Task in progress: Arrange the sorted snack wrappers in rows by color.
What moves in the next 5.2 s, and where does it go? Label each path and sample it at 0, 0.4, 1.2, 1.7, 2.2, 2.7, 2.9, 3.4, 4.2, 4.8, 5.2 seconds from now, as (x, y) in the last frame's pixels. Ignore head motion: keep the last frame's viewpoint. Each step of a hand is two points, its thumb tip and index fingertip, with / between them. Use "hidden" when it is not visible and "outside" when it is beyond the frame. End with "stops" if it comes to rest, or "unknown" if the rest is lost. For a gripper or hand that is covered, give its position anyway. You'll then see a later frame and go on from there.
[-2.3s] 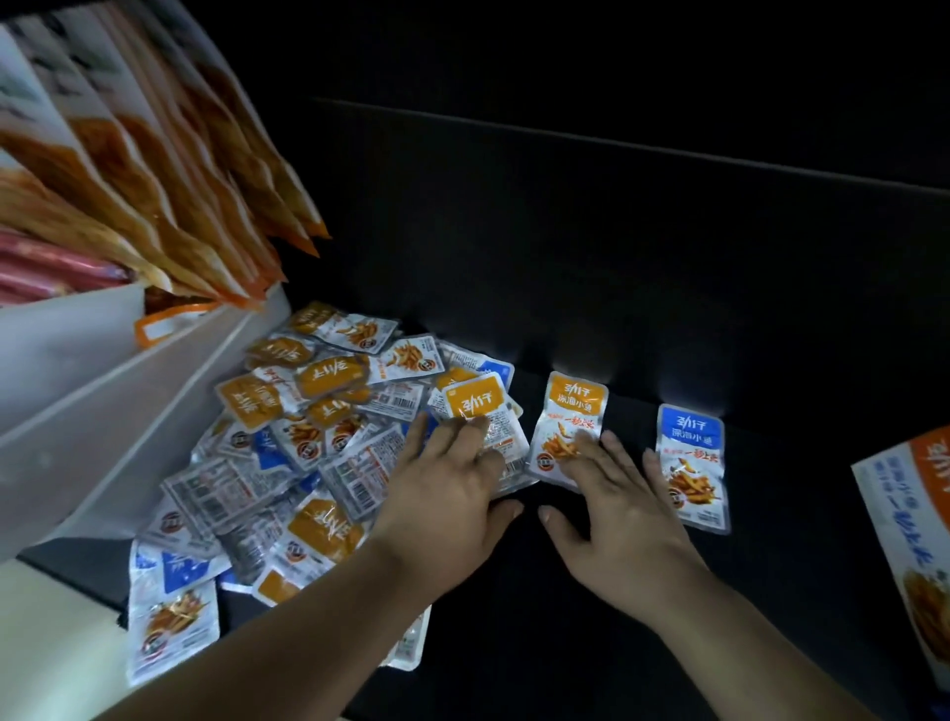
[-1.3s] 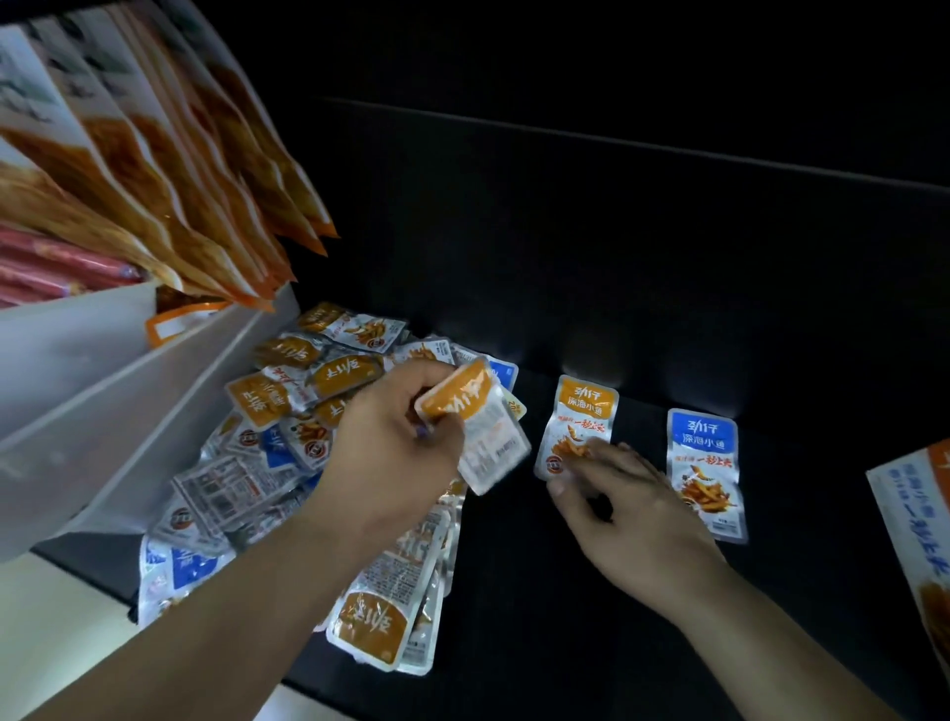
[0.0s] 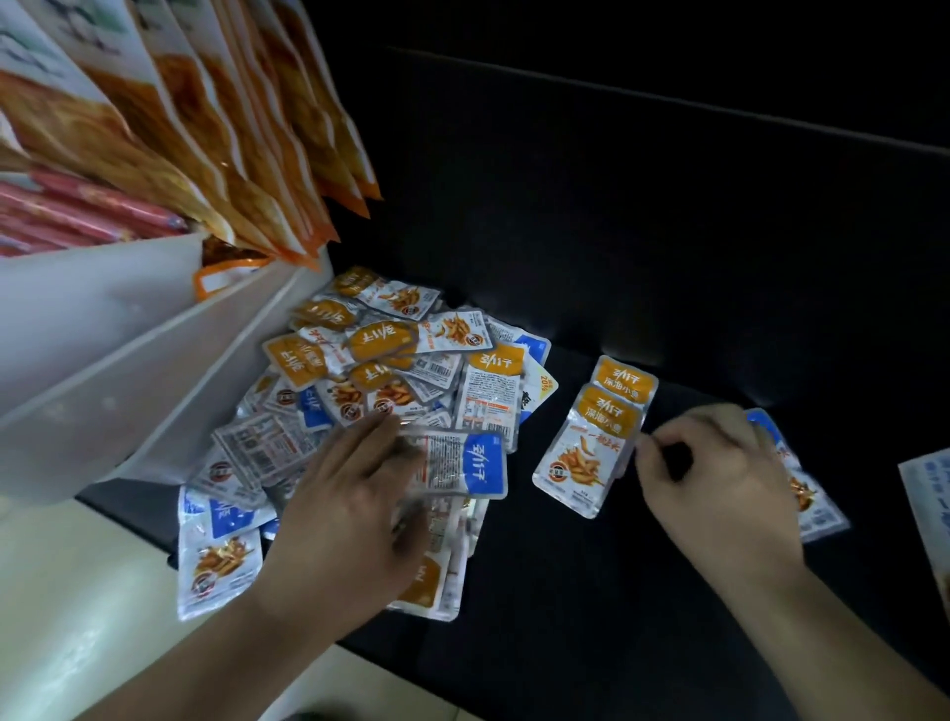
blue-topped snack packet: (796, 479) (743, 442) (726, 418) stops
blue-topped snack packet: (448, 462) (488, 435) (745, 501) (745, 506) (738, 507) stops
orange-topped snack packet: (427, 553) (427, 553) (490, 500) (572, 462) (583, 498) (563, 499) (557, 502) (550, 499) (574, 467) stops
orange-topped snack packet: hidden hidden hidden hidden hidden (444, 524) (441, 532) (448, 506) (589, 496) (560, 543) (557, 548)
orange-topped snack packet: hidden hidden hidden hidden hidden hidden hidden hidden (471, 498) (480, 506) (614, 492)
left hand: (419, 518)/(421, 460) (416, 448)/(432, 435) (466, 561)/(471, 482) (539, 431)/(548, 464) (563, 490)/(562, 470) (461, 551)/(415, 474) (471, 581)/(412, 490) (443, 559)/(428, 525) (460, 496)/(463, 488) (461, 486)/(467, 465) (541, 533)/(512, 533)
right hand: (645, 448)/(659, 444) (683, 468)/(701, 425) (748, 478)/(754, 475) (737, 484)/(752, 456) (591, 530)/(593, 500) (581, 447)/(578, 420) (570, 462)/(578, 425) (559, 505)/(559, 457) (600, 477)/(606, 453) (584, 551)/(583, 531) (621, 495)/(612, 479)

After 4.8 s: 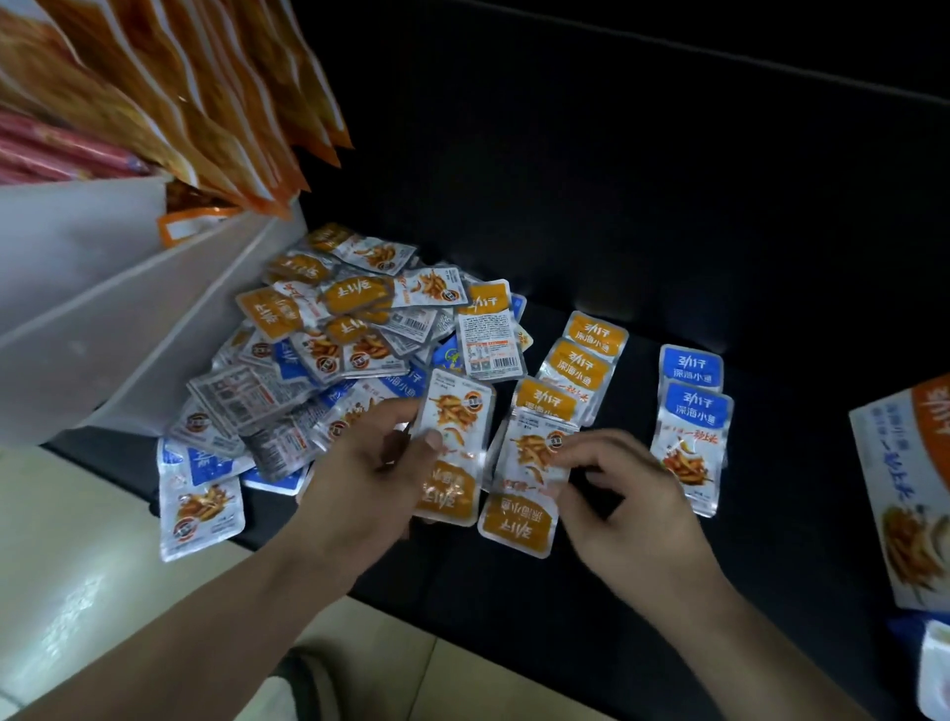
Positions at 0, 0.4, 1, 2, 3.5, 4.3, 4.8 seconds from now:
orange-topped snack packet: (528, 483) (525, 487) (539, 482) (522, 494) (523, 494) (547, 449) (547, 449)
orange-topped snack packet: (451, 447) (579, 433) (639, 394) hidden hidden hidden hidden
orange-topped snack packet: (448, 423) (448, 423) (448, 423) hidden (439, 437) (524, 532) (515, 529)
left hand: (434, 429)/(439, 410) (509, 472)/(483, 474) (518, 522)/(510, 486) (523, 435)/(522, 398) (420, 459)/(430, 435) (403, 505)/(378, 431) (478, 496)/(501, 468)
right hand: (550, 488)/(549, 470) (585, 435)/(577, 421) (650, 407)/(663, 386) (591, 446)/(586, 401) (509, 504)/(516, 444) (519, 491)/(553, 539) (485, 510)/(523, 504)

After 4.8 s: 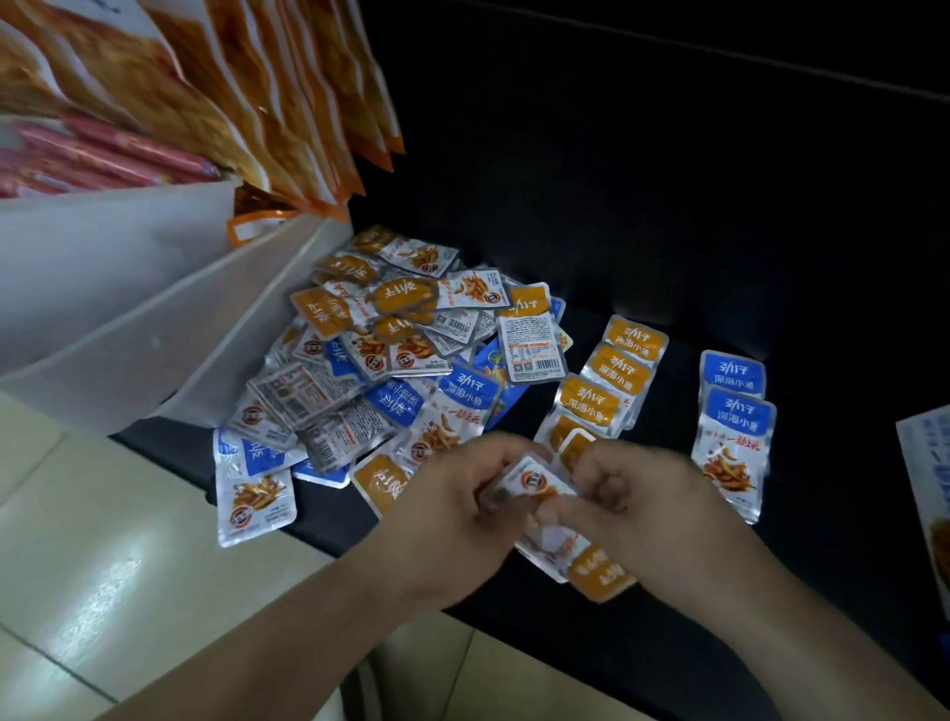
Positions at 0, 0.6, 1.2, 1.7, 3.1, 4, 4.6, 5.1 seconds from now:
orange-topped snack packet: (561, 528) (547, 537) (542, 534) (556, 563) stops
blue-topped snack packet: (450, 421) (448, 426) (449, 441) (740, 491) (734, 454) stops
orange-topped snack packet: (528, 333) (528, 333) (528, 333) (533, 332) (618, 508) (525, 521) stops
blue konjac snack packet: (500, 375) (500, 375) (500, 375) (500, 375) (500, 375) (500, 375) (506, 350) (714, 526)
orange-topped snack packet: hidden hidden hidden hidden (428, 465) (425, 449) (425, 438) (449, 426)
left hand: (528, 494)/(552, 467) (447, 474)/(417, 423) (425, 442)/(424, 445) (533, 420)/(541, 375) (565, 489)/(586, 490) (436, 487)/(421, 443) (437, 488)/(416, 455) (442, 462)/(429, 423)
right hand: (538, 508)/(575, 504) (535, 506)/(532, 455) (568, 467)/(580, 454) (723, 488)/(750, 453) (639, 483)/(638, 477) (511, 423)/(528, 401) (515, 340)/(534, 264) (731, 506)/(732, 449)

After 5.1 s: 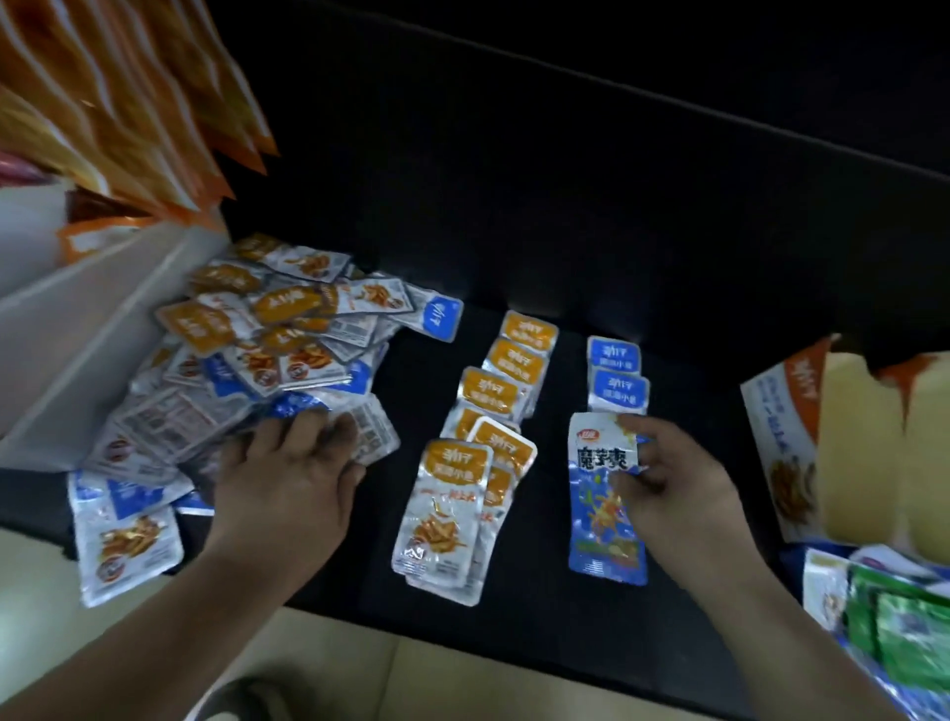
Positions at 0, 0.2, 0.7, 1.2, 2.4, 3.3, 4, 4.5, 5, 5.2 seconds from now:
orange-topped snack packet: (442, 510) (442, 510) (442, 510) (442, 510) (416, 528) (400, 511) stops
blue konjac snack packet: (607, 497) (626, 500) (617, 477) stops
orange-topped snack packet: (353, 436) (361, 437) (330, 410) (444, 440) (466, 444) (450, 440) stops
orange-topped snack packet: hidden hidden hidden hidden hidden (240, 283) (180, 283) (450, 397) (556, 426) (599, 467)
orange-topped snack packet: hidden hidden hidden hidden hidden hidden hidden (402, 373) (485, 423) (504, 449)
left hand: (350, 474)/(335, 435) (353, 472)/(336, 429) (302, 419)/(315, 417) (418, 466)/(423, 481) (427, 554)/(430, 489) (276, 369)/(300, 325) (206, 316)/(235, 276) (396, 407)/(367, 396) (525, 450)/(549, 445) (536, 484)/(557, 466)
right hand: (619, 476)/(615, 425) (632, 505)/(631, 454) (573, 511)/(577, 459) (474, 480)/(475, 418) (460, 469)/(476, 422) (383, 371)/(387, 343) (398, 343)/(386, 275) (486, 417)/(502, 386) (520, 537)/(527, 499) (585, 494)/(609, 474)

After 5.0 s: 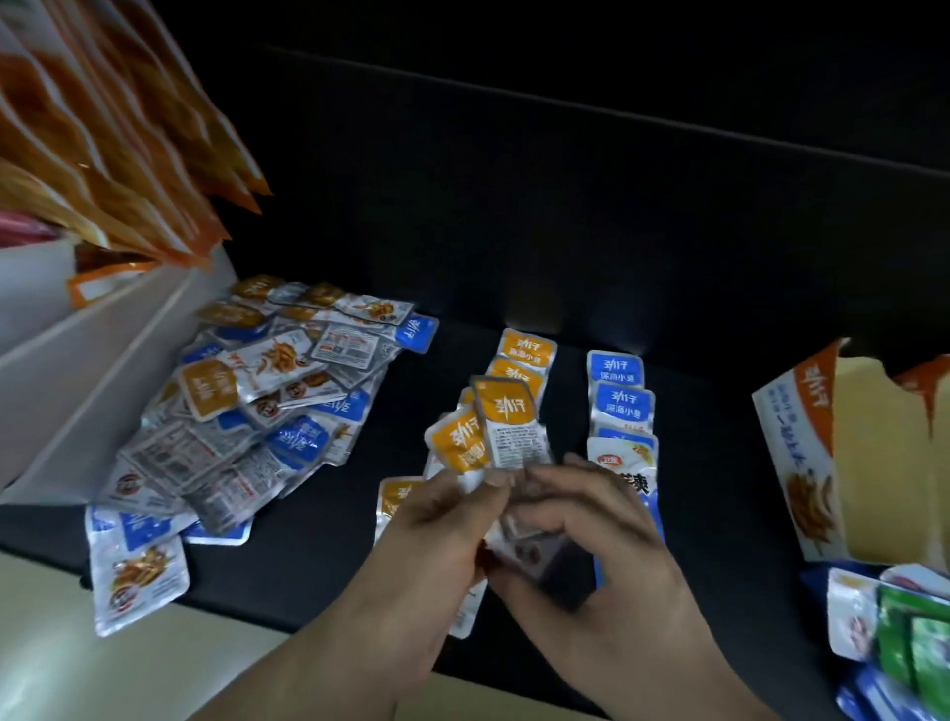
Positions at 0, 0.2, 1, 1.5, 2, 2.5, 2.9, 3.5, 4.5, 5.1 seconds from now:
orange-topped snack packet: (517, 453) (554, 493) (534, 529) (447, 509) (392, 535) (380, 531) stops
orange-topped snack packet: (462, 449) (482, 473) (491, 570) (454, 561) (423, 553) (428, 577) (430, 561) stops
orange-topped snack packet: (249, 372) (249, 372) (249, 372) (249, 372) (249, 372) (249, 372) (290, 380) (380, 445) (421, 410) (437, 392)
left hand: (509, 473)/(535, 467) (523, 507)/(546, 487) (513, 494)/(541, 505) (421, 495)/(435, 477) (390, 545)/(394, 493) (317, 441)/(320, 403) (281, 429)/(300, 394) (357, 431)/(364, 437) (283, 430)/(290, 389) (280, 442)/(302, 394)
right hand: (503, 564)/(510, 524) (570, 517)/(592, 497) (534, 500)/(544, 497) (477, 491)/(494, 477) (418, 506)/(430, 473) (414, 497)/(417, 488) (391, 462)/(381, 449) (404, 440)/(399, 449) (468, 410)/(463, 407) (403, 415)/(416, 392)

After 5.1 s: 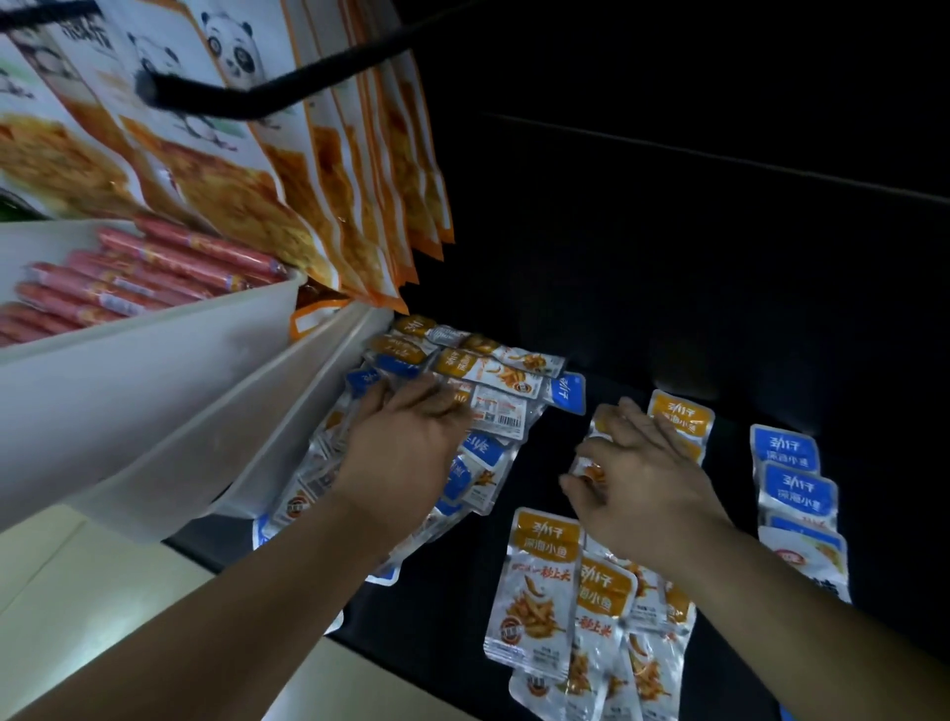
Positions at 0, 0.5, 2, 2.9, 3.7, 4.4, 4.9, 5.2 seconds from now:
orange-topped snack packet: hidden (473, 359) (633, 434) (628, 438) (628, 438) (628, 438) (628, 438) hidden
blue-topped snack packet: hidden (433, 389) (616, 524) outside (822, 682) hidden hidden hidden
orange-topped snack packet: hidden hidden (477, 405) (477, 405) (477, 405) (475, 411) (502, 381) (534, 400)
left hand: (426, 480)/(452, 434) (396, 353)/(420, 340) (547, 533)/(549, 491) outside/(802, 696) (437, 587)/(407, 500) (368, 440)/(342, 411) (343, 420)/(346, 399) (422, 411)/(422, 411)
right hand: (560, 471)/(565, 446) (566, 465)/(557, 443) (636, 406)/(652, 386) (873, 702)/(876, 677) (549, 588)/(539, 563) (450, 441)/(455, 386) (491, 364)/(483, 356) (505, 403)/(481, 372)

